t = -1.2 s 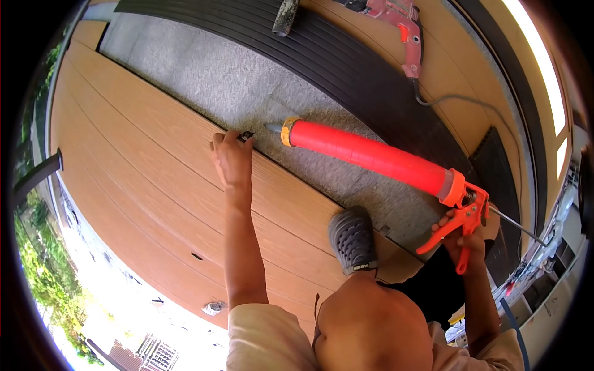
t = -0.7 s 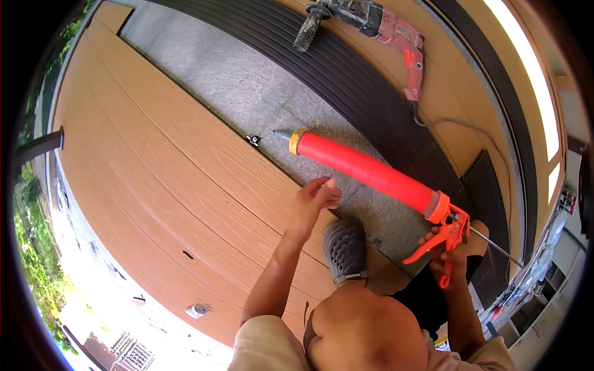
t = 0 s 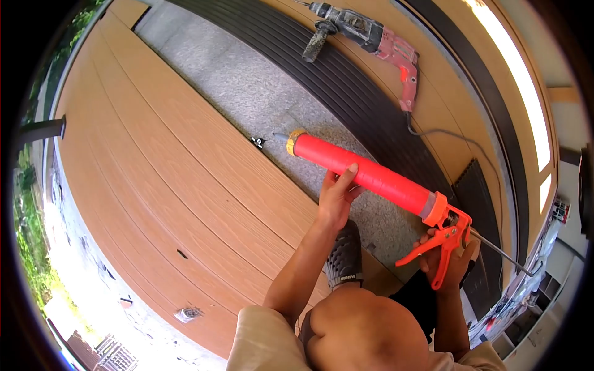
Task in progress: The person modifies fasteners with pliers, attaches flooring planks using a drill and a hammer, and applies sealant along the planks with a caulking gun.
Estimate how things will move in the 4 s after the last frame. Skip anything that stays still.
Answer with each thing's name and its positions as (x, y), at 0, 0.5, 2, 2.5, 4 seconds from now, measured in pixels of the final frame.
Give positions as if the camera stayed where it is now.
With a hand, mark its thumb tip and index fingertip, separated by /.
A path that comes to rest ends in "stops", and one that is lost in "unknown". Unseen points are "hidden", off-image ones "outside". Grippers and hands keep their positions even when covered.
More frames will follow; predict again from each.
red caulking gun: (382, 182) (372, 179) (376, 169) (377, 154) (440, 60)
left hand: (351, 165)/(353, 160) (331, 164)/(338, 156) (328, 147)/(338, 133) (368, 131)/(357, 125) (335, 198)/(335, 191)
right hand: (473, 244)/(433, 230) (467, 237)/(427, 226) (429, 267)/(429, 232) (424, 246)/(431, 235) (447, 82)/(456, 68)

